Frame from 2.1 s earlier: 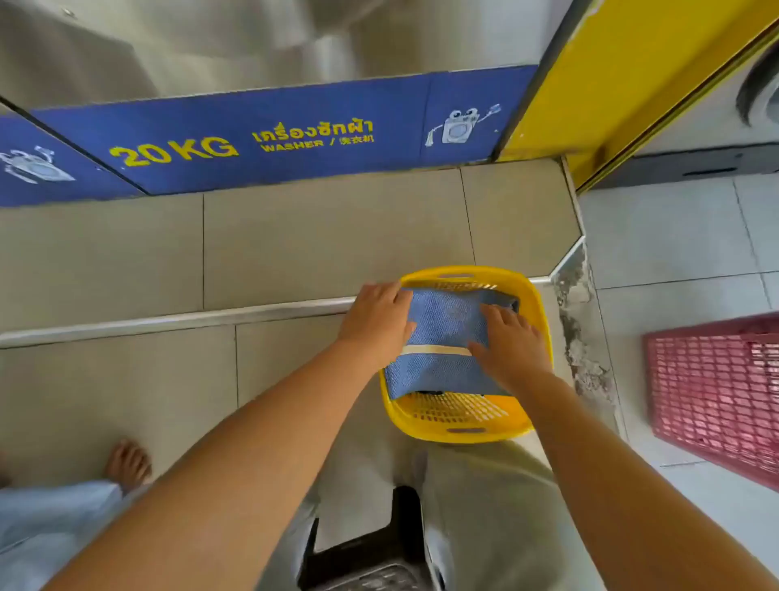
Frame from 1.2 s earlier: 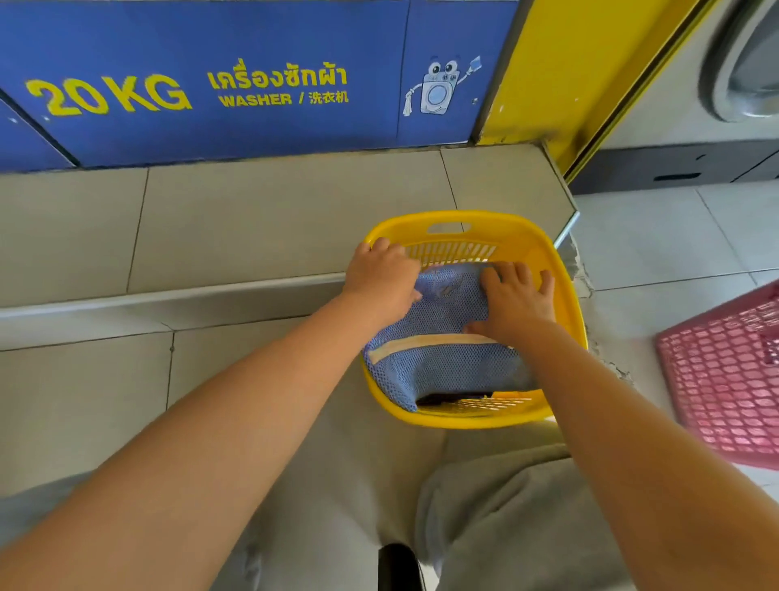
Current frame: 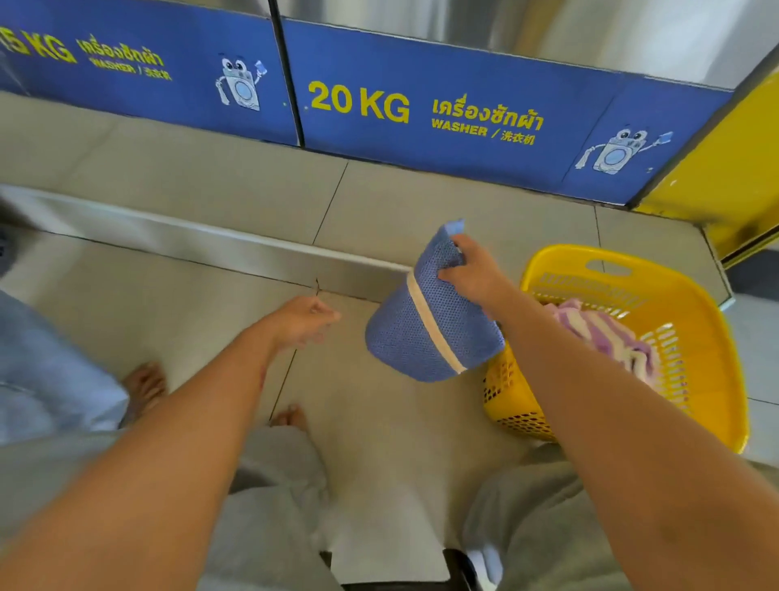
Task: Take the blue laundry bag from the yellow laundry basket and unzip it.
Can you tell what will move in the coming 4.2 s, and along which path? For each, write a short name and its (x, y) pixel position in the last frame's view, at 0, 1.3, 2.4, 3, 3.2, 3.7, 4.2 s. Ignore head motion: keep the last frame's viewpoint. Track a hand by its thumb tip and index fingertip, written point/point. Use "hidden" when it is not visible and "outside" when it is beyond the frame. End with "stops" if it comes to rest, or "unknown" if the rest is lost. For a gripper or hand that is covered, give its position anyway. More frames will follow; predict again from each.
blue mesh laundry bag: (430, 314) (382, 364) (370, 352) (367, 341) (362, 326) (378, 334) (384, 332)
left hand: (341, 315)/(336, 317) (373, 316)/(367, 312) (381, 315)/(375, 265) (343, 321)/(352, 307) (303, 318)/(313, 307) (367, 332)/(352, 304) (367, 317)/(355, 313)
right hand: (437, 271)/(442, 244) (377, 349)/(391, 351) (395, 307)/(399, 310) (412, 294)/(415, 299) (461, 283)/(464, 284) (404, 276)/(411, 284) (421, 261)/(424, 270)

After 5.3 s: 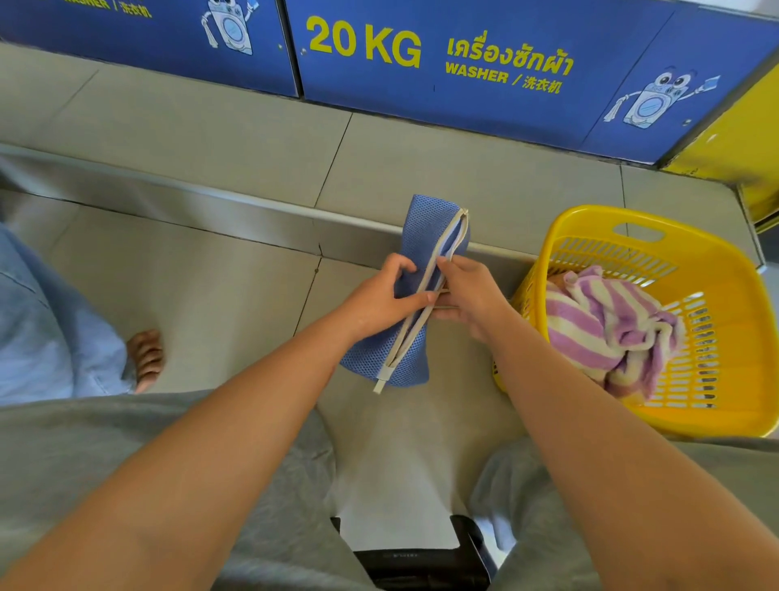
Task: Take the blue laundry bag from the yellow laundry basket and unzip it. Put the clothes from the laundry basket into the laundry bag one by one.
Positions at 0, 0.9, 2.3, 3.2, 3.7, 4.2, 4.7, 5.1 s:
blue mesh laundry bag: (411, 299) (396, 298) (496, 256) (512, 256) (480, 285) (458, 274) (456, 283) (472, 274)
purple and white striped towel: (609, 329) (609, 329) (609, 329) (633, 286) (573, 198) (544, 261) (552, 262) (554, 298)
left hand: (433, 295)/(416, 276) (374, 256)/(394, 229) (491, 189)/(534, 146) (501, 204)/(539, 168) (483, 213)/(514, 168) (487, 210)/(519, 164) (488, 213)/(522, 170) (498, 203)/(532, 158)
right hand: (441, 262)/(424, 270) (471, 273)/(467, 229) (602, 272)/(621, 238) (638, 274)/(647, 277) (583, 206)/(596, 199) (527, 228)/(523, 228) (562, 230)/(575, 223) (494, 283)/(499, 260)

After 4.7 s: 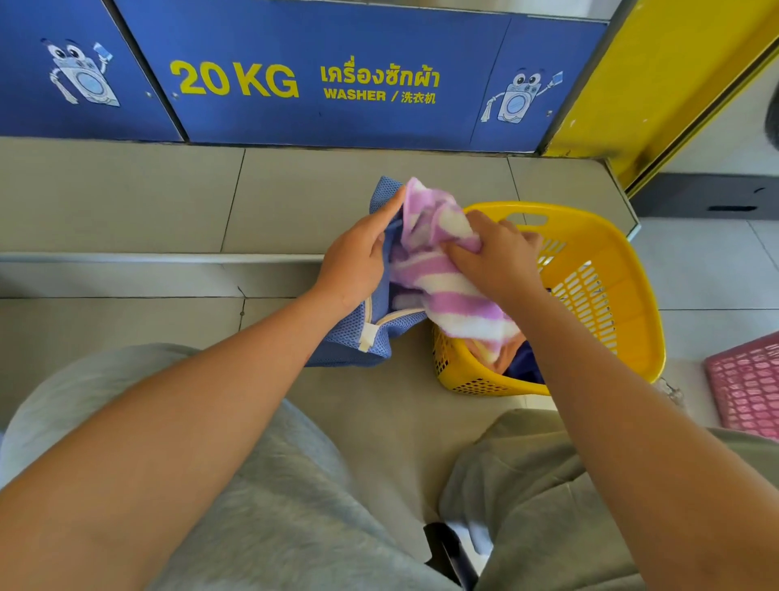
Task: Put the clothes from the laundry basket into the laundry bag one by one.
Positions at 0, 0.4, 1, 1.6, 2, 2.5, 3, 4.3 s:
blue mesh laundry bag: (365, 305) (376, 294) (369, 312) (374, 310) (363, 321) (361, 311) (339, 294) (380, 312)
purple and white striped towel: (444, 268) (455, 301) (446, 289) (435, 313) (423, 303) (404, 282) (376, 311) (376, 311)
peach pink garment: (502, 350) (502, 350) (502, 350) (502, 350) (502, 350) (502, 350) (502, 350) (488, 310)
left hand: (379, 232)/(399, 187) (383, 223)/(403, 176) (388, 243)/(411, 203) (392, 227)/(414, 179) (374, 236)/(399, 195) (370, 231)/(392, 186) (313, 219)/(331, 166) (351, 258)/(375, 221)
right hand: (451, 235)/(463, 226) (403, 296)/(406, 272) (465, 244)/(476, 255) (418, 285)/(425, 270) (415, 327)/(445, 246) (407, 288)/(418, 257) (407, 283)/(423, 276) (500, 319)/(495, 309)

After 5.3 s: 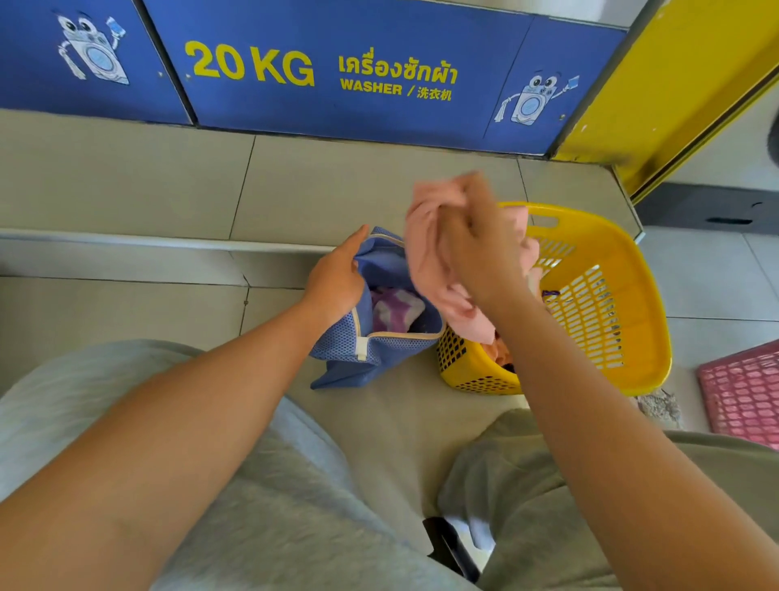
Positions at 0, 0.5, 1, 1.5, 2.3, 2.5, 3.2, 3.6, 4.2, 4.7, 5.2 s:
blue mesh laundry bag: (372, 319) (370, 319) (361, 333) (358, 320) (354, 324) (353, 323) (355, 327) (355, 326) (359, 332) (349, 330) (356, 333)
peach pink garment: (456, 258) (454, 286) (435, 284) (446, 294) (446, 301) (440, 298) (457, 283) (449, 292) (438, 269) (438, 296) (440, 278)
left hand: (347, 262)/(362, 224) (347, 262)/(364, 223) (359, 265)/(369, 227) (344, 259)/(365, 222) (356, 263)/(380, 233) (349, 258)/(369, 229) (359, 262)/(380, 229) (359, 263)/(380, 231) (362, 261)/(383, 229) (358, 256)/(376, 224) (371, 261)/(390, 229)
right hand: (449, 206)/(442, 202) (462, 277)/(490, 289) (408, 266)/(426, 246) (450, 238)/(493, 197) (397, 303)/(406, 278) (426, 361)/(415, 277) (403, 306)/(399, 279) (449, 231)/(491, 201) (432, 207)/(435, 211) (423, 256)/(435, 211) (449, 291)/(439, 262)

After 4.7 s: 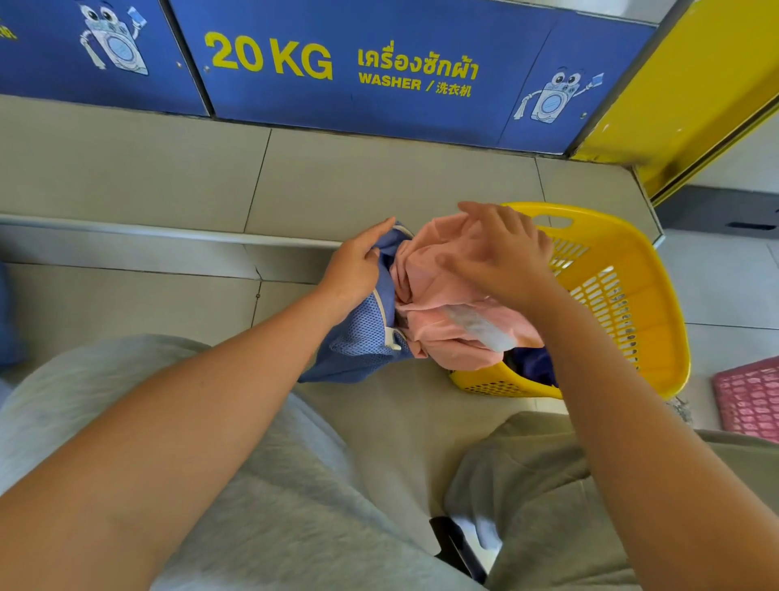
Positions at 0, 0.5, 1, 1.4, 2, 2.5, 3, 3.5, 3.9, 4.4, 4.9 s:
blue mesh laundry bag: (363, 327) (369, 330) (380, 315) (378, 319) (385, 313) (380, 318) (379, 328) (384, 332) (394, 309) (387, 317) (379, 310)
peach pink garment: (456, 296) (456, 276) (466, 280) (476, 291) (471, 286) (472, 289) (463, 293) (468, 289) (470, 300) (455, 302) (444, 268)
left hand: (374, 253)/(393, 220) (387, 258)/(408, 226) (403, 238)/(424, 196) (401, 242)/(424, 201) (414, 230)/(431, 190) (417, 212)/(441, 169) (402, 218)/(424, 195) (405, 232)/(431, 222) (447, 228)/(477, 206) (417, 228)/(437, 204) (406, 231)/(429, 207)
right hand: (441, 255)/(455, 209) (465, 291)/(456, 261) (433, 301)/(433, 273) (464, 228)/(476, 197) (459, 237)/(466, 234) (467, 243)/(453, 230) (451, 224)/(482, 211) (474, 221)/(495, 222) (430, 292)/(423, 268) (466, 306)/(486, 273) (413, 261)/(443, 224)

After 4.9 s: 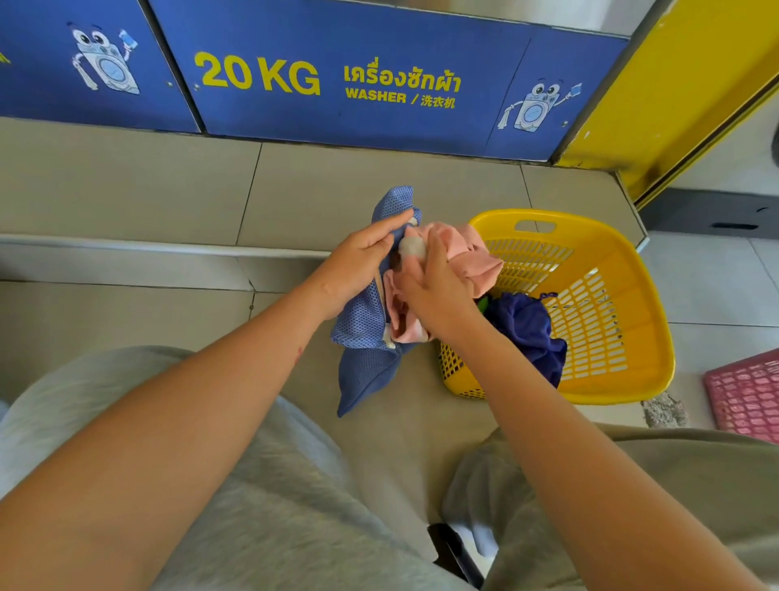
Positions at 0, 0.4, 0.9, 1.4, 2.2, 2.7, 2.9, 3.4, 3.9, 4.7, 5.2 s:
blue mesh laundry bag: (368, 317) (335, 322) (316, 319) (313, 323) (325, 316) (365, 328) (392, 322) (403, 313) (402, 309) (373, 331) (366, 329)
peach pink garment: (432, 274) (401, 279) (358, 307) (353, 322) (367, 316) (402, 311) stops
dark blue garment: (528, 334) (528, 334) (528, 334) (528, 334) (528, 334) (528, 334) (528, 334) (522, 330) (511, 335) (446, 291) (441, 306)
left hand: (392, 240)/(413, 216) (352, 260)/(375, 232) (304, 260)/(320, 231) (306, 257)/(318, 230) (304, 266)/(316, 237) (363, 244)/(377, 216) (389, 233)/(403, 206) (398, 255)/(413, 227) (396, 247)/(411, 222) (362, 255)/(372, 229) (363, 254)/(373, 229)
right hand: (400, 268)/(429, 232) (359, 323)/(356, 302) (347, 269)/(377, 233) (360, 283)/(375, 268) (339, 351)/(324, 318) (417, 290)/(418, 255) (501, 278)/(514, 248) (482, 330)/(518, 286) (520, 308)/(518, 298) (398, 299)/(398, 278) (442, 290)/(469, 291)

